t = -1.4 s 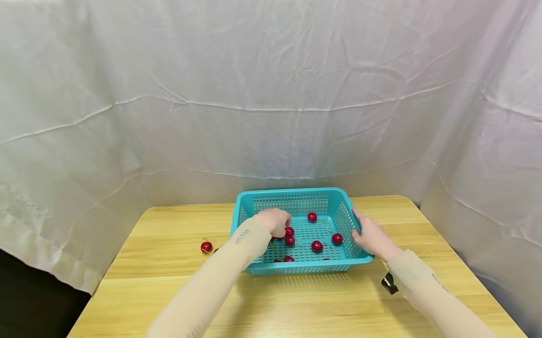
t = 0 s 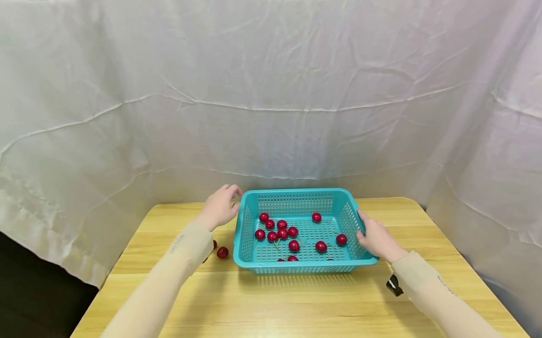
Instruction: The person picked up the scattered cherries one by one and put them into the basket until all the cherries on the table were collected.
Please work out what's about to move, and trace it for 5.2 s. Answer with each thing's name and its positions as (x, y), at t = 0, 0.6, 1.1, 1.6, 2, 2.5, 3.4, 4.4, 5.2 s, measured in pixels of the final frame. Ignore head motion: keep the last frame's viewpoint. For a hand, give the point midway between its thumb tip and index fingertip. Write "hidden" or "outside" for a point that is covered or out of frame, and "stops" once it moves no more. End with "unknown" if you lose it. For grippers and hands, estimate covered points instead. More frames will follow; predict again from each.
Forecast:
red cherry: (213, 245) (213, 245) (212, 245) (213, 245) (212, 245) (211, 244) (207, 230) (239, 197) hidden
left hand: (241, 200) (217, 230) (212, 248) (214, 250) (213, 251) (211, 253) (206, 238) (239, 204) (273, 206)

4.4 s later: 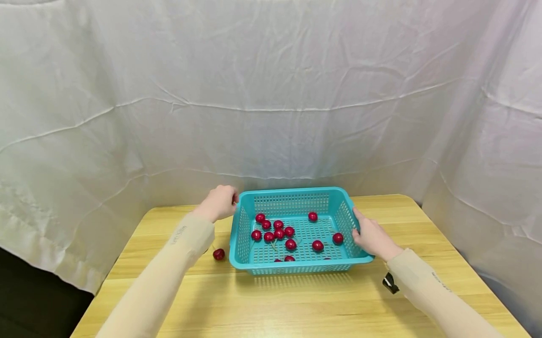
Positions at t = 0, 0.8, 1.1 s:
left hand: (235, 205) (269, 206) (279, 212)

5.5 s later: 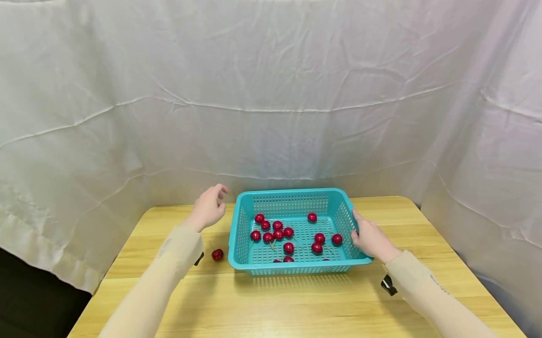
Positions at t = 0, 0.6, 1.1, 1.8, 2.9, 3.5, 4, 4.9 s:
red cherry: (218, 254) (218, 254) (218, 254) (219, 254) (219, 254) (211, 244) (209, 222) (250, 193)
left hand: (227, 198) (219, 232) (223, 249) (218, 258) (219, 260) (213, 251) (213, 228) (255, 200)

